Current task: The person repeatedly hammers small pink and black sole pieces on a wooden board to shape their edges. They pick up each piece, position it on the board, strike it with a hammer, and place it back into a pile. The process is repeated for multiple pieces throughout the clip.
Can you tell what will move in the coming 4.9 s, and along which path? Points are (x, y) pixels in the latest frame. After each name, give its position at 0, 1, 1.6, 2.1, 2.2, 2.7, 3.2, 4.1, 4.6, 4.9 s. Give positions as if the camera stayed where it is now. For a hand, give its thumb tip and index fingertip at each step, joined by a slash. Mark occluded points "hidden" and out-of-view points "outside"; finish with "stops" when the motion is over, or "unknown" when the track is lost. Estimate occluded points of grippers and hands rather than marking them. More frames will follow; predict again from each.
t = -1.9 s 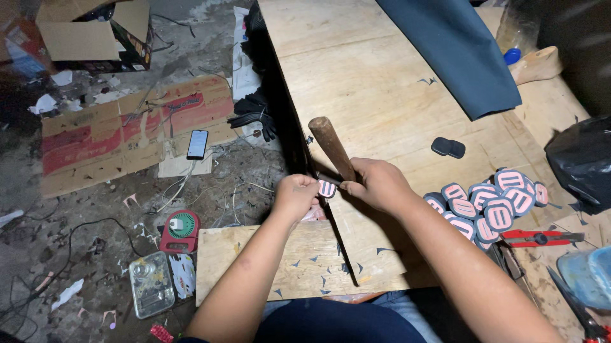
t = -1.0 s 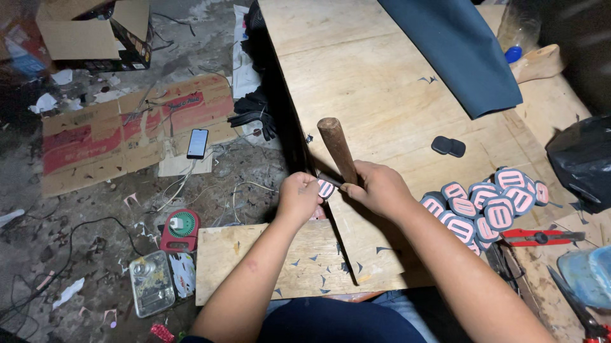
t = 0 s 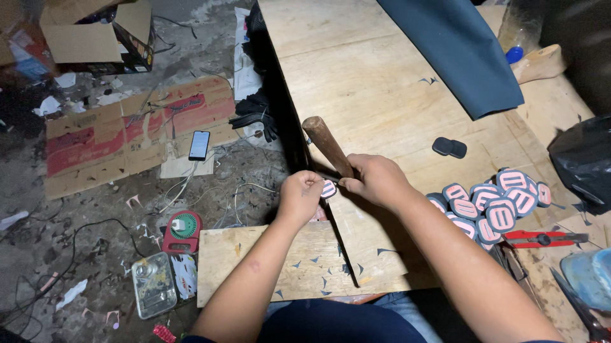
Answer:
wooden-handled hammer: (329, 150) (365, 144) (376, 149) (375, 155) stops
pink and black sole piece: (327, 189) (327, 188) (310, 225) (310, 233) (310, 233) (303, 231) (315, 228) (319, 220) (319, 203) (327, 192)
left hand: (323, 183)/(323, 184) (323, 185)/(319, 181) (304, 227)/(304, 218) (303, 237)/(304, 228) (304, 237)/(305, 228) (298, 231)/(298, 223) (309, 230)/(310, 223) (312, 227)/(314, 220) (317, 203)/(319, 192) (323, 196)/(321, 182)
right hand: (345, 185)/(349, 171) (356, 184)/(369, 172) (361, 181)/(387, 173) unknown

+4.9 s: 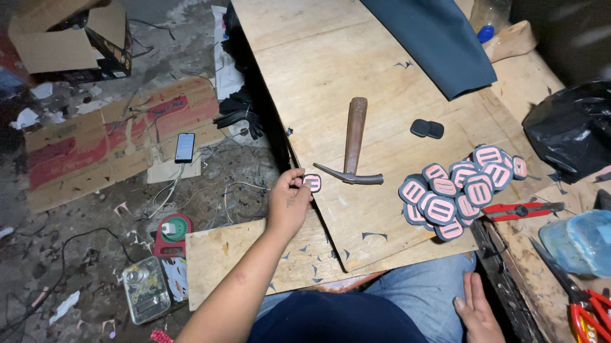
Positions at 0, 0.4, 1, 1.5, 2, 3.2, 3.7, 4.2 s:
wooden-handled hammer: (354, 141) (354, 141) (354, 141) (367, 146) (339, 262) (333, 259) (317, 258) (327, 261)
pink and black sole piece: (311, 183) (310, 184) (310, 252) (308, 252) (307, 255) (298, 254) stops
left hand: (308, 187)/(305, 173) (310, 191)/(304, 177) (305, 251)/(307, 238) (309, 264)/(300, 246) (309, 268)/(305, 262) (310, 264)/(296, 248) (301, 264)/(288, 249) (302, 267)/(292, 244)
right hand: (455, 295)/(471, 266) (442, 314)/(466, 294) (374, 187)/(354, 167) (368, 156)/(358, 151) (345, 279)/(342, 245) (336, 273)/(338, 239) (320, 275)/(320, 247) (331, 276)/(335, 246)

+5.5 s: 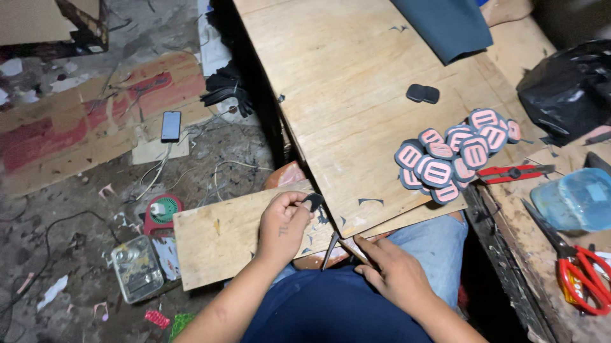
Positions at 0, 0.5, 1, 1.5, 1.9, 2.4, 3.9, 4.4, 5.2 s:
wooden-handled hammer: (357, 251) (385, 266) (385, 266) (385, 266) (385, 266) (385, 266) (385, 266) (394, 264) (380, 160)
pink and black sole piece: (312, 202) (394, 189) (409, 86) stops
pink and black sole piece: (435, 171) (435, 171) (430, 174) (408, 205) (408, 204) (404, 205) (303, 148) stops
left hand: (308, 206)/(308, 198) (377, 201)/(377, 184) (328, 211)/(329, 203) (362, 216)/(361, 200) (402, 214)/(394, 187) (404, 209)/(402, 192) (305, 149)/(302, 140) (302, 146)/(301, 140) (301, 143)/(302, 138)
right hand: (359, 271)/(356, 236) (411, 188)/(408, 178) (423, 183)/(444, 162) (428, 167)/(444, 163) (433, 239)/(472, 233) (435, 260)/(445, 233) (440, 282)/(457, 261) (421, 297)/(413, 260) (381, 161)/(403, 152)

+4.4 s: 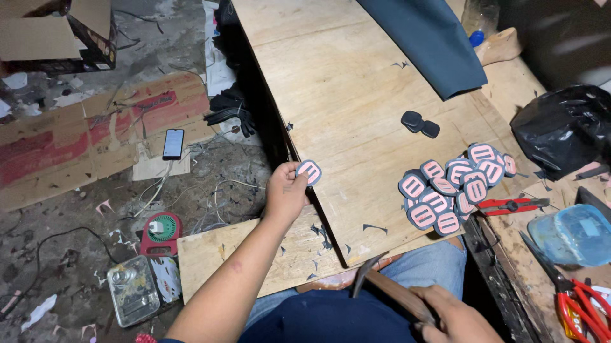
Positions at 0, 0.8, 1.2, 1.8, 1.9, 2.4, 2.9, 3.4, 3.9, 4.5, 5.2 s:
wooden-handled hammer: (396, 293) (389, 197) (356, 139) (300, 133) (297, 130) (298, 126) (300, 130) (305, 132) (310, 135) (305, 129) (304, 133)
right hand: (421, 326)/(413, 288) (385, 192)/(406, 184) (340, 169)/(349, 157) (318, 169)/(329, 155) (317, 166)/(328, 153) (317, 164)/(323, 149) (319, 166)/(322, 150) (325, 170)/(330, 155) stops

